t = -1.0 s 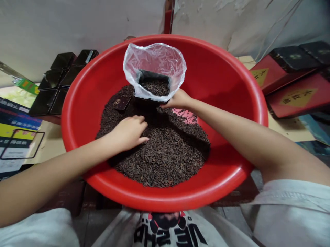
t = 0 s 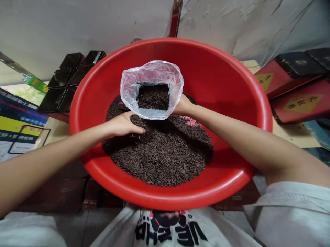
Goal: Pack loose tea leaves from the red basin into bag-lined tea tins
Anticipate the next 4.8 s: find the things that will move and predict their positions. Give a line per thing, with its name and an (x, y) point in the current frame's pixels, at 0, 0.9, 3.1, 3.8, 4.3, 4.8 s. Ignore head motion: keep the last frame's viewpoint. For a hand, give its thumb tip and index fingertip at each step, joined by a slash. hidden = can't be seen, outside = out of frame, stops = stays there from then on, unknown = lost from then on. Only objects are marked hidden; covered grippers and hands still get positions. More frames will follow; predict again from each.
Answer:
red and black tea tin: (153, 98) (152, 97) (163, 99) (159, 109) (158, 94) (157, 107)
clear plastic liner bag: (152, 89) (151, 88) (176, 94) (182, 110) (166, 70) (153, 73)
handful of dark tea leaves: (137, 123) (99, 82) hidden hidden hidden hidden
left hand: (146, 130)/(143, 116) (111, 63)/(105, 71) (155, 110)/(149, 86) (158, 118)/(158, 93) (158, 113)/(143, 87) (149, 113)/(150, 90)
right hand: (160, 113)/(158, 89) (161, 112)/(158, 87) (214, 50)/(210, 33) (178, 114)/(172, 121) (218, 42)/(216, 20) (161, 104)/(162, 72)

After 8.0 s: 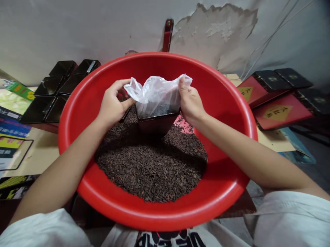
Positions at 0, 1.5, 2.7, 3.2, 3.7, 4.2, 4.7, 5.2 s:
clear plastic liner bag: (157, 95) (160, 110) (148, 108) (152, 103) (153, 106) (156, 102) hidden hidden
black tin lid with gold emblem: (123, 115) (123, 115) hidden (124, 112) (121, 100) (115, 71) (157, 98) (157, 103)
left hand: (147, 100)/(136, 85) (166, 119)/(163, 105) (131, 117)/(122, 110) (130, 119)/(118, 107) (118, 102)/(119, 103) (108, 82)/(106, 75) (154, 109)/(165, 104) (147, 109)/(144, 104)
right hand: (176, 74)/(166, 93) (160, 105)/(162, 107) (152, 132)/(144, 106) (145, 118)/(149, 94) (158, 106)/(152, 104) (161, 97)/(165, 79) (181, 78)/(167, 77) (164, 88)/(160, 87)

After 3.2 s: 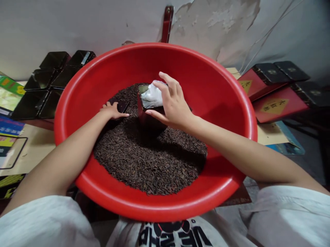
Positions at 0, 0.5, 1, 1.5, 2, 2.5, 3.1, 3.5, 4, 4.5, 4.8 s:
red and black tea tin: (153, 114) (156, 113) (157, 113) (160, 113) (158, 114) (160, 116) (158, 115) (158, 115) (158, 116) (161, 115) (161, 115)
black tin lid with gold emblem: (122, 107) (119, 94) (113, 61) (160, 89) (158, 95) (160, 95) (161, 92) (160, 95) (161, 96) stops
left hand: (129, 114)/(116, 102) (116, 97)/(117, 98) (106, 74)/(103, 66) (155, 102)/(166, 97) (147, 102)/(144, 98) (153, 123)/(144, 96) (143, 104)/(145, 82) (144, 85)/(147, 91) (145, 88)/(147, 89) (163, 108)/(158, 89) (160, 112)/(158, 91)
right hand: (145, 112)/(148, 87) (159, 100)/(152, 98) (161, 90)/(165, 72) (183, 69)/(167, 69) (164, 81)/(160, 80) unknown

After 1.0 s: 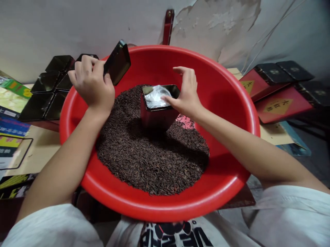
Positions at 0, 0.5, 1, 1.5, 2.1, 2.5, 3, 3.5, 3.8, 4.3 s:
black tin lid with gold emblem: (116, 64) (161, 91) (159, 97) (161, 97) (161, 95) (161, 98) (162, 99) (163, 97) stops
left hand: (108, 76)/(106, 69) (156, 103)/(167, 98) (149, 103)/(145, 99) (155, 123)/(146, 98) (145, 105)/(147, 84) (145, 87)/(148, 93) (147, 89)/(148, 91) (164, 109)/(159, 90) (162, 113)/(159, 92) (161, 123)/(146, 84)
right hand: (163, 91)/(166, 73) (184, 71)/(168, 71) (165, 82)/(161, 82) unknown

